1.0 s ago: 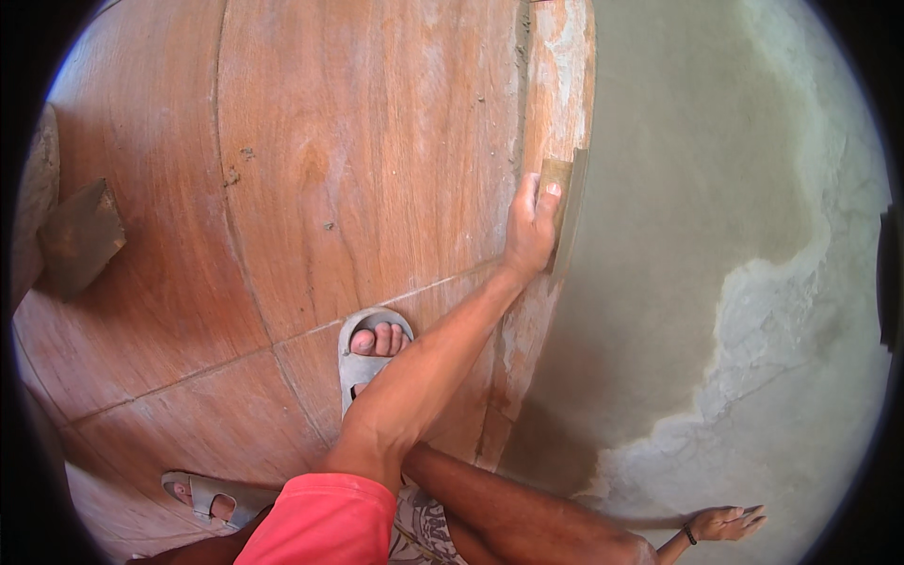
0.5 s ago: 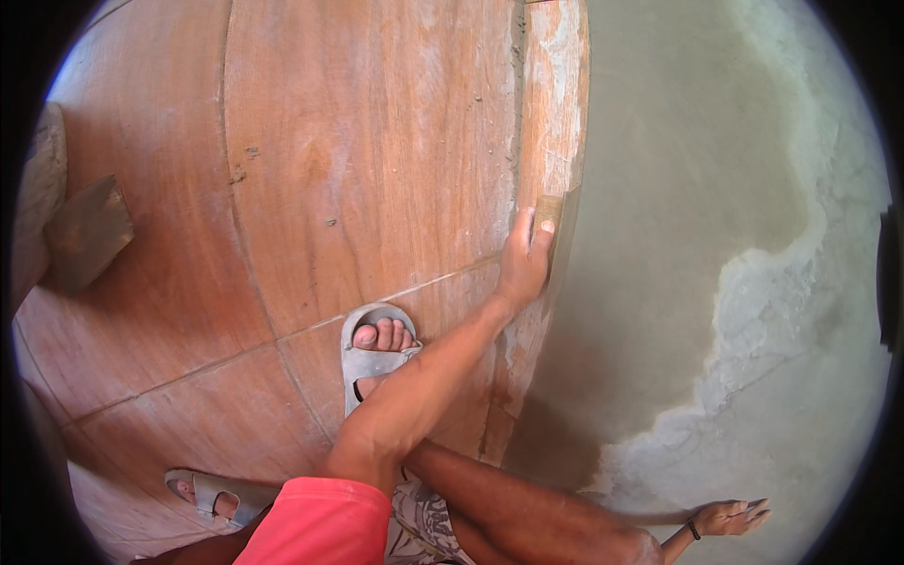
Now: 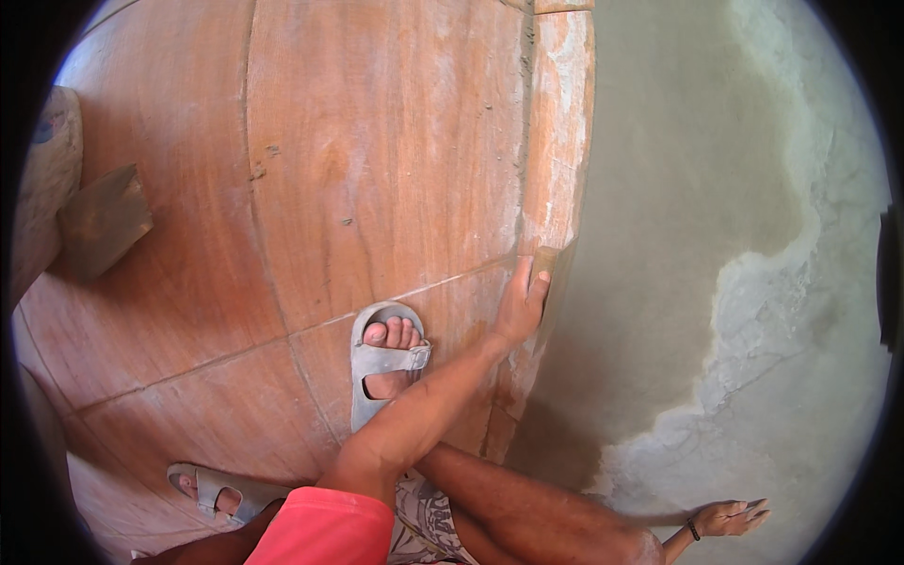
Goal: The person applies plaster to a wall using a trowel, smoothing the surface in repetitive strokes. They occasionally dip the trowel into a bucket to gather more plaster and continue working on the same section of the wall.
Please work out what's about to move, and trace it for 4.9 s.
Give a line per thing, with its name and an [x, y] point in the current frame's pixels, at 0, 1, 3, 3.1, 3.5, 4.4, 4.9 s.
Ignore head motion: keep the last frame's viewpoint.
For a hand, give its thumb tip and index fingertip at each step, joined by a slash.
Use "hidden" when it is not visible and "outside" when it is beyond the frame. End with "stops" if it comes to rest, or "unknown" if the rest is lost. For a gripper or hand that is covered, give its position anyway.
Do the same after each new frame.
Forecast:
plastering trowel with wooden handle: [552, 284] [657, 308] [533, 240] [527, 233] [513, 242] [561, 261] [561, 281]
left hand: [544, 273]/[532, 255] [645, 321]/[625, 290] [504, 208]/[520, 211] [499, 205]/[516, 211] [493, 204]/[514, 215] [549, 226]/[554, 235] [557, 255]/[550, 258]
right hand: [748, 499]/[767, 512] [745, 503]/[766, 504] [749, 501]/[770, 498] [750, 497]/[772, 494] [748, 501]/[772, 498] stops

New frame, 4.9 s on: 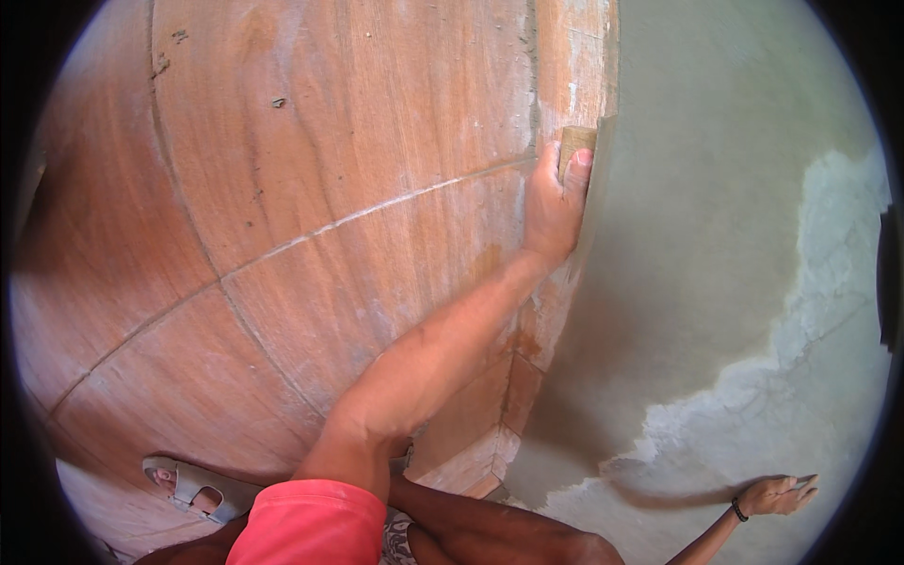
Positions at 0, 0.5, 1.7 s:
plastering trowel with wooden handle: [593, 185] [585, 225] [613, 213]
left hand: [586, 147]/[575, 158] [580, 189]/[569, 186] [610, 184]/[583, 181]

